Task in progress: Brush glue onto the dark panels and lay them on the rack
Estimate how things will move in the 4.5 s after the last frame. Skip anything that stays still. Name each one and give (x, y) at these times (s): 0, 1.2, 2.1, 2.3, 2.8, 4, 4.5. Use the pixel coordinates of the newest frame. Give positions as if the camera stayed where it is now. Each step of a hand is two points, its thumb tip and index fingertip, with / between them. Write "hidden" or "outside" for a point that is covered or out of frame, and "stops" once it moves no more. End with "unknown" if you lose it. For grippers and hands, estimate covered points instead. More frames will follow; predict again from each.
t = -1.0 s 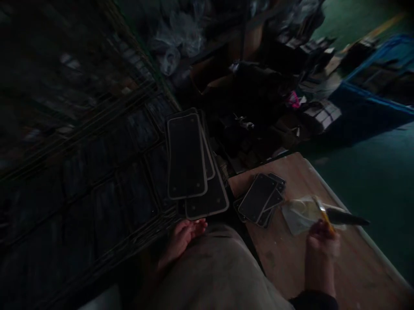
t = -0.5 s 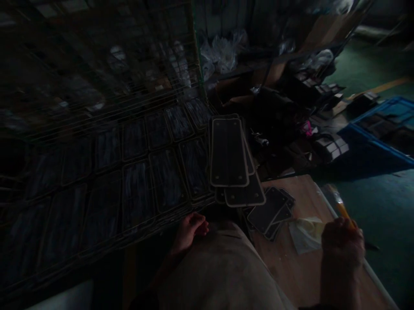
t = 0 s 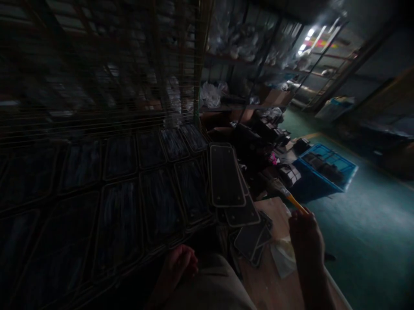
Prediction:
yellow-handled glue brush: hidden (240, 152) (243, 163) (237, 146) (232, 167) (244, 173) (254, 187)
left hand: (191, 250)/(193, 256) (219, 201)/(214, 211) (220, 201)/(216, 212) (219, 201)/(216, 212) (219, 201)/(216, 211) (219, 200)/(219, 210) (220, 200)/(221, 209)

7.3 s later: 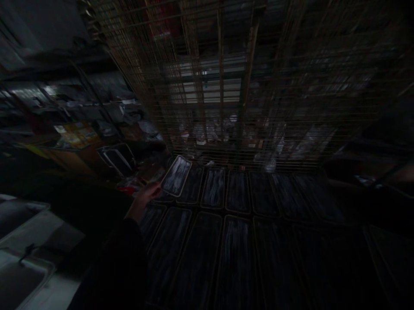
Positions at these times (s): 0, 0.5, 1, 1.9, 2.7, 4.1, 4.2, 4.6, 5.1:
dark rounded panel: (177, 176) hidden hidden (260, 213) stops

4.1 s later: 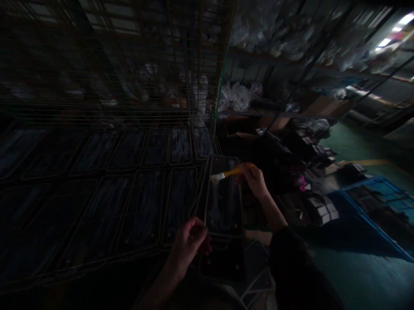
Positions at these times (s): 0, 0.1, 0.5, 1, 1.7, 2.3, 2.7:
yellow-handled glue brush: (230, 173) (232, 162) (228, 178) (237, 163) (252, 223) (255, 196) (239, 185)
right hand: (243, 166)/(239, 167) (243, 159)/(239, 159) (235, 182)/(229, 179) (242, 166)/(238, 163) (265, 216)/(256, 216) (268, 194)/(261, 192) (244, 193)/(237, 189)

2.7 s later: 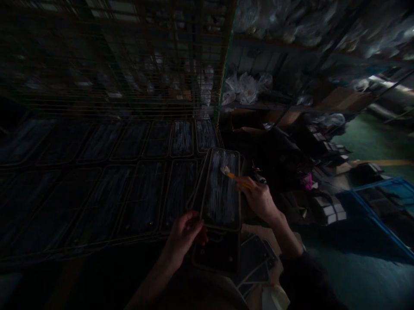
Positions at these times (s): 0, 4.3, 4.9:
yellow-handled glue brush: (236, 178) outside outside
right hand: (241, 186)/(235, 182) outside/(293, 309) outside

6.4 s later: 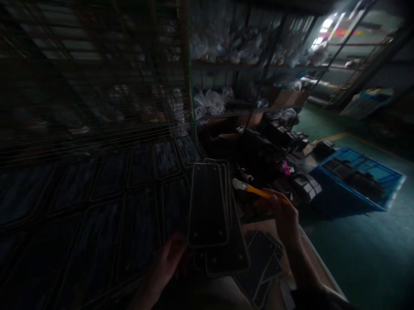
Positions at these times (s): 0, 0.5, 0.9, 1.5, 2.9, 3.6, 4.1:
yellow-handled glue brush: (256, 191) (215, 169) (221, 212) (208, 182) (209, 171) (227, 219) (229, 241)
right hand: (273, 198)/(266, 190) (221, 174)/(217, 169) (232, 220)/(224, 214) (215, 178)/(213, 178) (217, 175)/(213, 172) (240, 223)/(230, 218) (246, 238)/(236, 234)

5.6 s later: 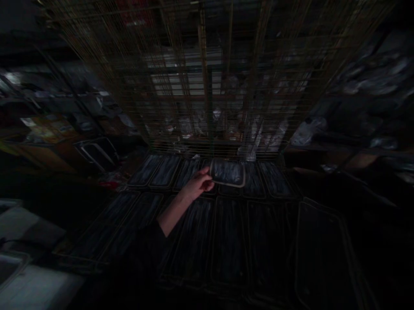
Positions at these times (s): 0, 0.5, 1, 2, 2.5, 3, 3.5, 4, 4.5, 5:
yellow-handled glue brush: hidden hidden (390, 281) (381, 287) outside (359, 235) (351, 278) (357, 258) (372, 282) (356, 267)
dark rounded panel: (227, 173) (184, 172) stops
dark rounded panel: (325, 254) (325, 254) (325, 254) (337, 268) (339, 265) (337, 268) (336, 265) (338, 264) stops
left hand: (213, 178)/(213, 175) (174, 174)/(175, 173) unknown

